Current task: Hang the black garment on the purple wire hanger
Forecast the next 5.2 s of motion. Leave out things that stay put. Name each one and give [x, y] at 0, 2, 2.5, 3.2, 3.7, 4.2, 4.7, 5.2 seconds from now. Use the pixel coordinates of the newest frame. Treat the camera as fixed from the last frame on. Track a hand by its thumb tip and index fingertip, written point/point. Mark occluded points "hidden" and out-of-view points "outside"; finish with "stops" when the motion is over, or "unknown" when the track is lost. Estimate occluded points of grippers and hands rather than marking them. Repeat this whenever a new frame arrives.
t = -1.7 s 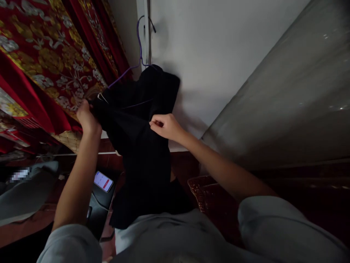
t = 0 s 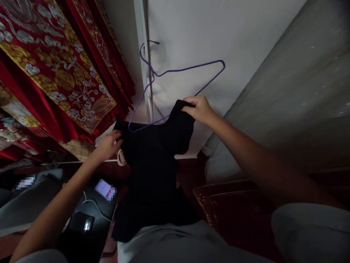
black garment: [153, 161] [156, 153] [142, 182] [148, 135] [153, 146] [145, 144] [158, 142] [156, 143]
purple wire hanger: [161, 86] [117, 95] [140, 132] [156, 59] [152, 84] stops
left hand: [123, 140]/[123, 143] [121, 104]/[126, 104] [163, 122]/[157, 132] [128, 137]/[129, 135] [135, 157]/[131, 154] [128, 164]/[122, 161] [158, 167]/[156, 163] [163, 169]/[161, 170]

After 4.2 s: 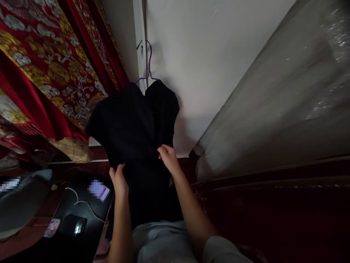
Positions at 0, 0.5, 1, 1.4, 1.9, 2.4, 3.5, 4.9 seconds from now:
black garment: [141, 142] [154, 140] [152, 141] [147, 143] [145, 140] [147, 142] [148, 142] [151, 151]
left hand: [123, 163]/[118, 159] [154, 164]/[152, 161] [159, 166]/[157, 167] [154, 167]/[153, 166] [158, 165]/[157, 168] [161, 166]/[161, 162] [169, 168]/[168, 171] unknown
right hand: [158, 149]/[164, 154] [150, 161]/[155, 162] [159, 158]/[161, 160] [153, 159]/[150, 157] [157, 142]/[155, 144] [158, 156]/[156, 151] [155, 89]/[156, 97] [144, 142]/[145, 143]

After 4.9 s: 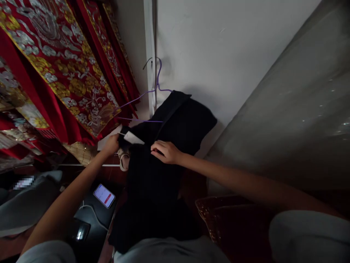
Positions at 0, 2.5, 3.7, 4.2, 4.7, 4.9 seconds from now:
black garment: [159, 161] [152, 165] [167, 151] [171, 141] [156, 164] [142, 180]
purple wire hanger: [153, 98] [169, 96] [156, 90] [164, 76] [132, 129] [120, 146]

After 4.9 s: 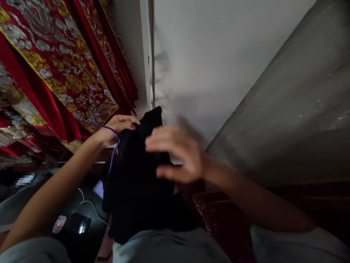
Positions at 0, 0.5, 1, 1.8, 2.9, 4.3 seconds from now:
black garment: [138, 175] [145, 148] [153, 149] [151, 145] [152, 148] [153, 150]
purple wire hanger: [116, 142] [133, 89] [149, 89] [148, 93] stops
right hand: [155, 168]/[145, 146] [182, 82]/[184, 90] [211, 96]/[208, 106] [157, 159]/[158, 170] [153, 161]/[154, 170] [154, 143]/[157, 148]

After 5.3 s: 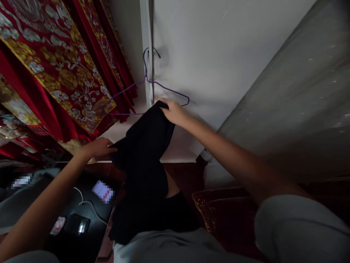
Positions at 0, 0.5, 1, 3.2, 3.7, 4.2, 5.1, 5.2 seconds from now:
black garment: [143, 161] [150, 168] [151, 157] [136, 184] [155, 132] [150, 144] stops
purple wire hanger: [148, 91] [148, 91] [148, 91] [136, 120] [183, 60] [157, 87] stops
right hand: [160, 110]/[154, 108] [170, 109]/[177, 112] [173, 108]/[181, 110] [151, 137]/[147, 116] [197, 94]/[207, 80] [175, 137]/[178, 134] [164, 157]/[161, 166] [163, 157]/[160, 167]

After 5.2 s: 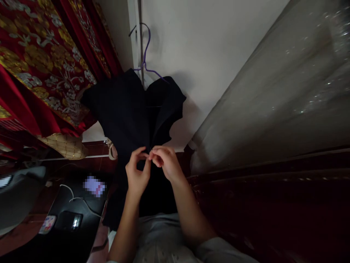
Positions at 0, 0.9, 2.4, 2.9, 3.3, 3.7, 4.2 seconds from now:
black garment: [138, 135] [140, 134] [147, 144] [137, 170] [142, 156] [144, 143] [151, 128]
purple wire hanger: [145, 73] [145, 73] [145, 73] [145, 73] [145, 73] [168, 72] [154, 63]
left hand: [150, 158]/[146, 148] [156, 153]/[157, 155] [109, 136]/[110, 137] [136, 116]/[138, 116] [133, 139]/[126, 144] [113, 116]/[114, 119] [121, 88]/[125, 86]
right hand: [154, 149]/[151, 159] [153, 131]/[152, 139] [156, 127]/[156, 136] [135, 131]/[132, 126] [148, 103]/[147, 101] [171, 100]/[180, 107] [201, 82]/[210, 66]

